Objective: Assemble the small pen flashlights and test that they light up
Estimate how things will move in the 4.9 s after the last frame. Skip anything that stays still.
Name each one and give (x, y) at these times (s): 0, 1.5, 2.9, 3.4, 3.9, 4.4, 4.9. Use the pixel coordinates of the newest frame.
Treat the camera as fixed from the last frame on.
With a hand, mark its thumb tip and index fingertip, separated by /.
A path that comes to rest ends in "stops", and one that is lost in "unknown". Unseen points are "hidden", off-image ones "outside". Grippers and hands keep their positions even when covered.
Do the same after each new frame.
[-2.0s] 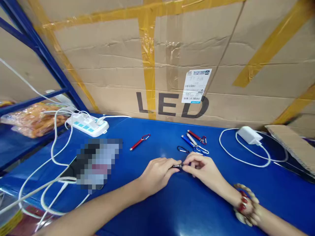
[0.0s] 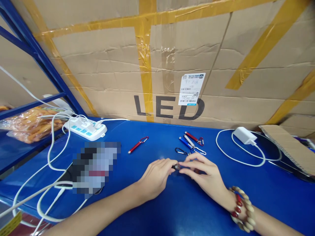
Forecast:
left hand: (171, 167)/(177, 167) (175, 171)/(177, 171) (178, 172)/(184, 168) (176, 170)/(181, 170) (175, 171)/(180, 170) stops
right hand: (181, 170)/(179, 166) (178, 169)/(186, 177) (178, 168)/(185, 175) stops

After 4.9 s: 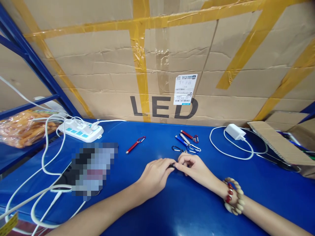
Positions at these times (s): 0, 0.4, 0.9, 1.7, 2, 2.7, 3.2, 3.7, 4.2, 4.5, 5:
left hand: (172, 167)/(176, 165) (170, 165)/(175, 162) (171, 166)/(174, 166) (173, 170)/(176, 171) (173, 171)/(175, 170) (171, 169)/(172, 172) (171, 169)/(171, 171) (171, 167)/(171, 169) (172, 169)/(179, 164) (172, 170)/(177, 169) (172, 168)/(177, 168)
right hand: (173, 164)/(181, 171) (174, 163)/(181, 167) (175, 165)/(172, 163) (176, 166)/(177, 173) (177, 166)/(179, 173) (174, 165)/(183, 173) (174, 167)/(184, 174) (174, 166)/(181, 172) stops

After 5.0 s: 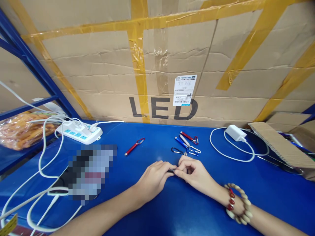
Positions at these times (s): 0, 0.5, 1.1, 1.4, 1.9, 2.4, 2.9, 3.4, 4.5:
left hand: (172, 171)/(177, 171) (170, 168)/(174, 169) (172, 175)/(172, 178) (172, 174)/(170, 180) (173, 172)/(171, 177) (175, 173)/(173, 174) (176, 175)/(182, 169) (173, 171)/(179, 173) (173, 172)/(177, 173)
right hand: (172, 169)/(181, 178) (175, 168)/(175, 165) (178, 171)/(177, 178) (175, 174)/(180, 180) (173, 171)/(182, 179) (174, 168)/(183, 177) (176, 172)/(187, 177) (174, 173)/(184, 174) (175, 172)/(185, 178)

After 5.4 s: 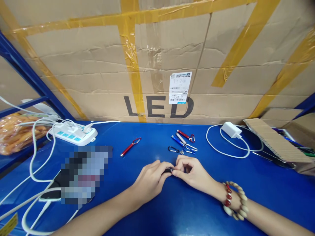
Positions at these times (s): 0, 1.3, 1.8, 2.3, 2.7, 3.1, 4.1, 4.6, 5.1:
black pen flashlight: (167, 170) (166, 167) (166, 167) (165, 168) (163, 171) (164, 174) (171, 185) stops
left hand: (170, 172)/(173, 169) (168, 168)/(172, 167) (170, 168)/(173, 166) (168, 169)/(171, 168) (165, 173)/(170, 171) (168, 175)/(174, 179) (171, 185)/(173, 192) (170, 182)/(172, 189) (171, 182)/(172, 191)
right hand: (170, 170)/(180, 175) (172, 166)/(173, 167) (172, 166)/(172, 167) (171, 167)/(174, 170) (172, 171)/(169, 169) (181, 178)/(172, 175) (183, 186)/(180, 188) (183, 185)/(180, 186) (177, 188)/(180, 189)

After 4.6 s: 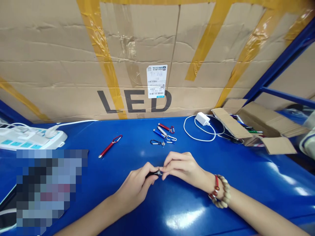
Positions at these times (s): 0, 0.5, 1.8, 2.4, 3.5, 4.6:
black pen flashlight: (154, 173) (154, 175) (153, 171) (153, 172) (149, 167) (154, 173)
left hand: (153, 174)/(154, 180) (153, 173)/(155, 181) (153, 170)/(157, 172) (155, 170)/(157, 173) (151, 166)/(157, 165) (154, 170)/(154, 178)
right hand: (164, 173)/(162, 175) (158, 177)/(161, 178) (155, 173)/(165, 175) (156, 169)/(167, 174) (159, 168)/(156, 164) (154, 171)/(166, 175)

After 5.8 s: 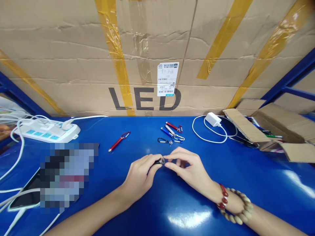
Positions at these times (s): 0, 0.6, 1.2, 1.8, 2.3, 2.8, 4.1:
black pen flashlight: (157, 162) (160, 166) (160, 169) (159, 166) (160, 166) (163, 172) (161, 172)
left hand: (159, 162)/(164, 160) (161, 167)/(166, 168) (160, 168)/(162, 174) (161, 167)/(166, 166) (161, 167)/(167, 165) (163, 172)/(171, 172) (161, 172)/(163, 176)
right hand: (165, 163)/(163, 159) (165, 166)/(167, 171) (162, 168)/(169, 172) (164, 165)/(173, 172) (164, 167)/(172, 170) (163, 176)/(174, 174) (165, 170)/(171, 177)

